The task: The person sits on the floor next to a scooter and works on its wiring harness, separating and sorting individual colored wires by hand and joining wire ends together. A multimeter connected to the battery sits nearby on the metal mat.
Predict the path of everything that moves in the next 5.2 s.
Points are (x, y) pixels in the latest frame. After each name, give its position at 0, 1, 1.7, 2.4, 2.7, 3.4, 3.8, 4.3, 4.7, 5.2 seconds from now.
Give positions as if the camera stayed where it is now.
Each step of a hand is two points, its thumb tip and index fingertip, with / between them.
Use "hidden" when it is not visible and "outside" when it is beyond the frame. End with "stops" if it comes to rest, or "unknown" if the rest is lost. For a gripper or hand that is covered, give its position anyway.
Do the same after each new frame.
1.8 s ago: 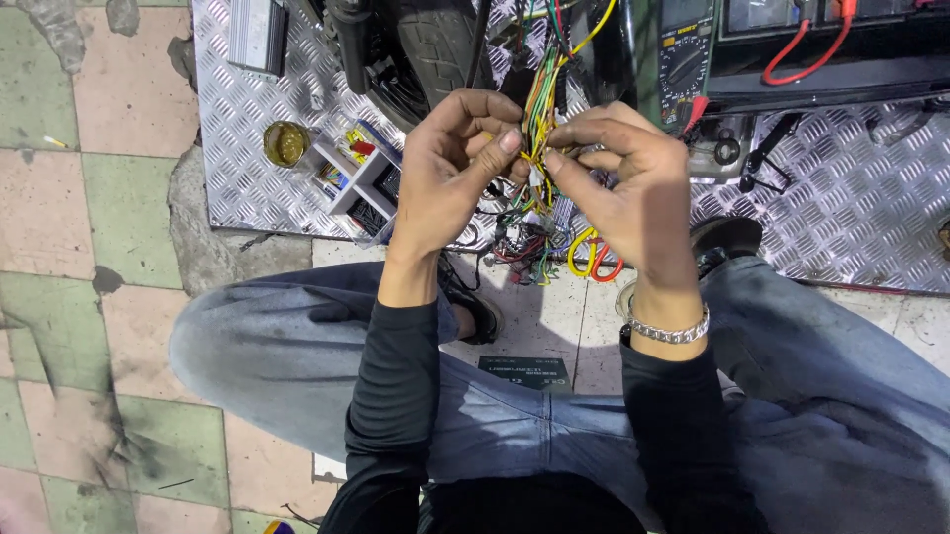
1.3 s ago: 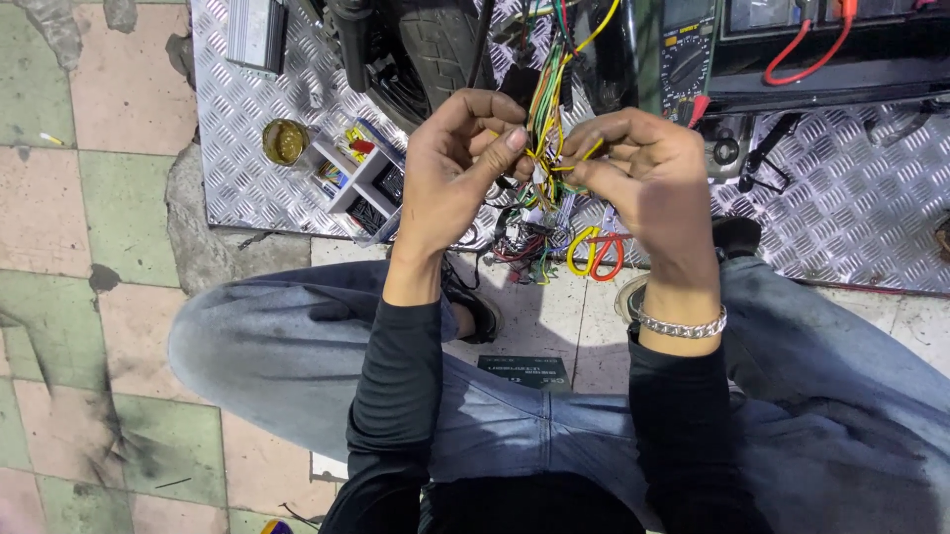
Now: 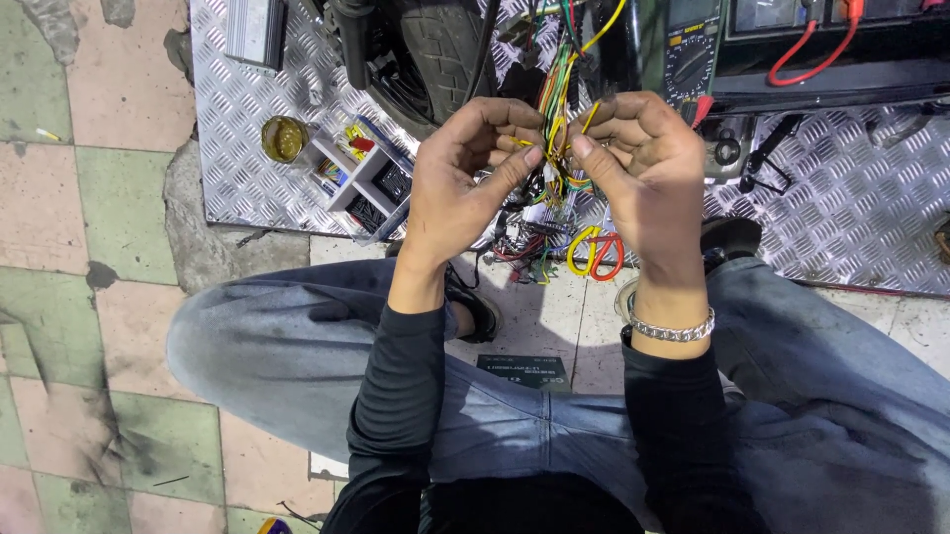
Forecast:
left hand: (540, 161)/(535, 122) (556, 145)/(546, 121) (548, 141)/(548, 117) (529, 150)/(542, 120) (527, 142)/(537, 111) (533, 154)/(522, 107) (530, 141)/(524, 119) (548, 149)/(544, 133) (535, 140)/(534, 128) (534, 162)/(528, 138)
right hand: (574, 149)/(592, 112) (571, 142)/(567, 126) (567, 146)/(568, 121) (579, 152)/(569, 122) (568, 162)/(569, 121) (561, 175)/(560, 139) (550, 156)/(566, 135) (543, 159)/(565, 135) (567, 185)/(568, 130) (573, 197)/(575, 144)

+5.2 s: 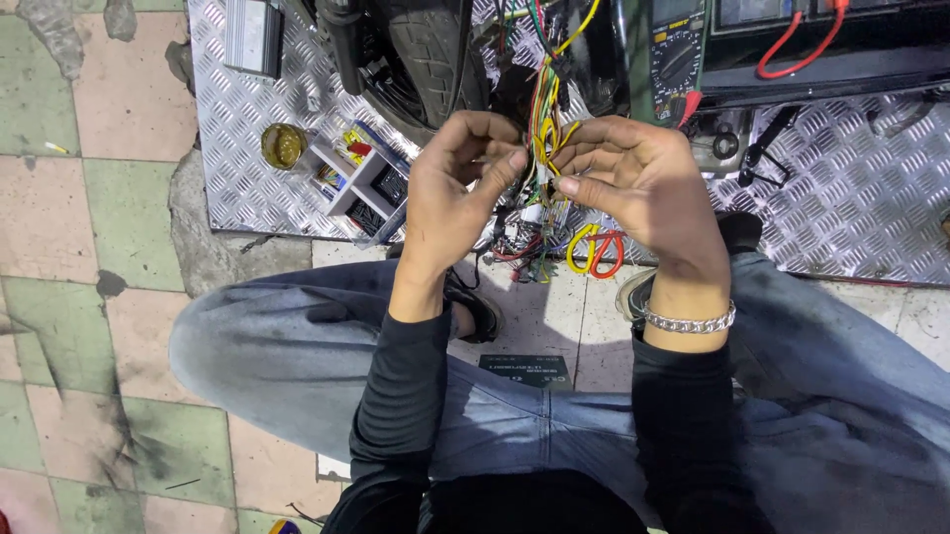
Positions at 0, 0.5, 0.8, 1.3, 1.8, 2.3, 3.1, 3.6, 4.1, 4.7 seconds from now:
multicolored wiring harness: (545, 142) (553, 149) (548, 149) (544, 146) (533, 152) (533, 152) (567, 142) (571, 131) (568, 138) (563, 142)
left hand: (523, 160)/(516, 136) (537, 185)/(518, 162) (528, 181)/(517, 156) (532, 225)/(543, 172) (512, 205)/(495, 184) (498, 212)/(500, 207) (489, 214)/(489, 190) (534, 159)/(533, 123) (541, 168)/(547, 136) (539, 171)/(539, 142)
right hand: (564, 194)/(563, 140) (586, 208)/(590, 153) (610, 186)/(616, 158) (596, 151)/(603, 122) (599, 154)/(608, 125) (592, 178)/(596, 144) (624, 118)/(615, 118) (587, 130)/(593, 102) (608, 111)/(611, 95) (590, 128)/(601, 112)

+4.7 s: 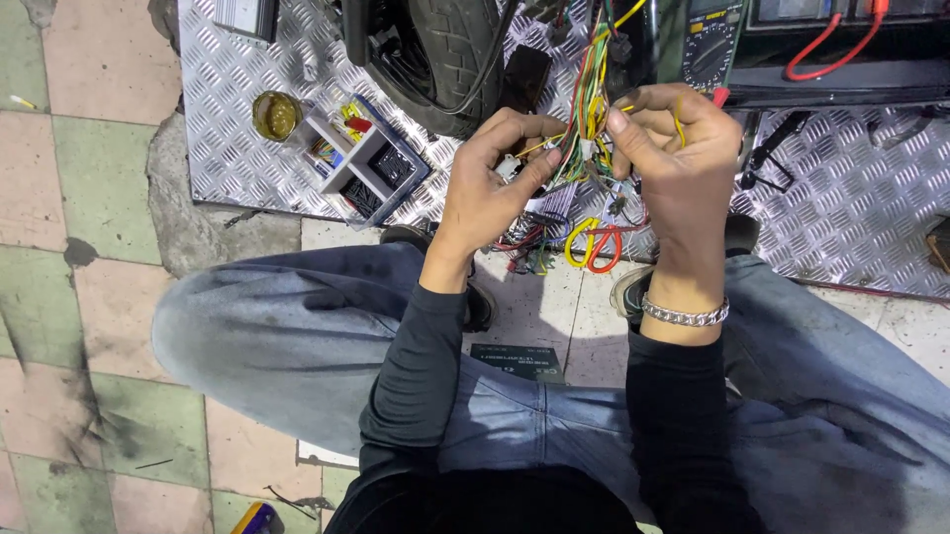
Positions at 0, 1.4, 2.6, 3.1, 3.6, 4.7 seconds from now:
multicolored wiring harness: (588, 133) (571, 136) (565, 144) (568, 141) stops
left hand: (561, 162)/(563, 132) (564, 165)/(553, 128) (554, 161)/(557, 123) (556, 161)/(558, 124) (553, 163)/(552, 119) (567, 156)/(559, 112)
right hand: (617, 120)/(630, 104) (601, 151)/(611, 123) (620, 181)/(612, 163) (602, 189)/(603, 153) (638, 179)/(636, 165) (612, 136)/(590, 132)

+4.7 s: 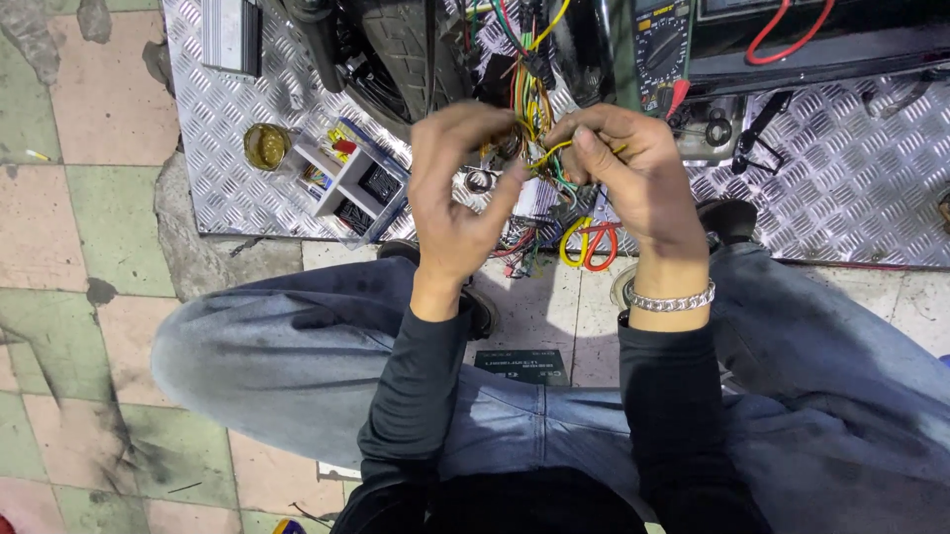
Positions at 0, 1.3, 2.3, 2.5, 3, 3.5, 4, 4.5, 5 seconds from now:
multicolored wiring harness: (537, 139) (552, 129) (487, 135) (487, 136) (501, 130) (500, 127) (528, 137) stops
left hand: (526, 160)/(513, 119) (589, 134)/(588, 103) (457, 127)/(454, 114) (451, 124)/(445, 111) (476, 139)/(470, 125) (511, 159)/(501, 145) (508, 130)/(503, 110) (503, 134)/(501, 123) (528, 127)/(526, 112)
right hand: (576, 136)/(555, 134) (585, 103)/(553, 64) (516, 221)/(508, 185) (506, 200)/(504, 185) (531, 163)/(523, 120) (517, 173)/(503, 137) (583, 120)/(570, 116) (543, 166)/(538, 142) (537, 180)/(537, 155)

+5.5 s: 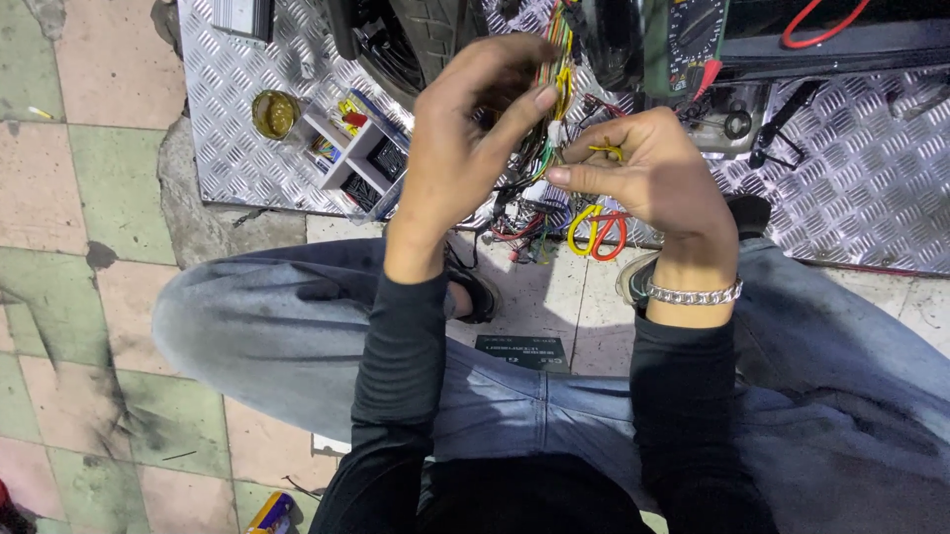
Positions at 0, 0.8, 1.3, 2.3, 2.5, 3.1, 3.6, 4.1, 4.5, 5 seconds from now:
multicolored wiring harness: (554, 122) (540, 129) (528, 126) (523, 124) (526, 124) (527, 135) (522, 137) (519, 143) (523, 143) (516, 140)
left hand: (556, 106)/(547, 61) (498, 178)/(460, 128) (494, 176)/(446, 134) (523, 210)/(484, 173) (493, 198)/(453, 162) (496, 185)/(483, 180) (507, 198)/(500, 191) (515, 208)/(505, 203) (516, 202)/(507, 200) (505, 198)/(502, 204)
right hand: (557, 183)/(557, 171) (538, 173)/(544, 172) (532, 155)/(534, 172) (530, 154)/(534, 171) (528, 155)/(537, 170) (540, 180)/(529, 173) (533, 179)/(521, 177) (532, 182)/(519, 179) (533, 186)/(524, 188) (531, 164)/(519, 159)

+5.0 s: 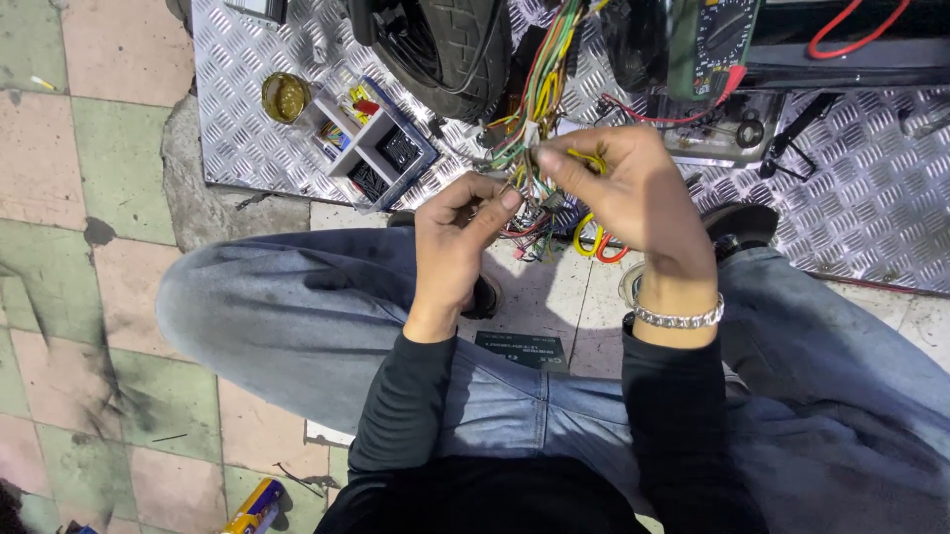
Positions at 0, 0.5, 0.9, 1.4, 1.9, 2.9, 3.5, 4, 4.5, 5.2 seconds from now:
left hand: (518, 197)/(514, 203) (511, 215)/(501, 201) (540, 129)/(525, 120) (522, 121)/(524, 111) (518, 128)/(522, 112) (517, 128)/(526, 116) (524, 124)/(531, 115) (520, 197)/(528, 157) (522, 167)/(525, 140) (536, 131)/(542, 130)
right hand: (547, 164)/(533, 159) (534, 169)/(540, 161) (536, 179)/(542, 176) (539, 183)/(541, 176) (537, 178)/(538, 171) (551, 176)/(545, 165) (547, 179)/(544, 159) (562, 188)/(556, 168) (555, 180)/(555, 173) (551, 184)/(547, 181)

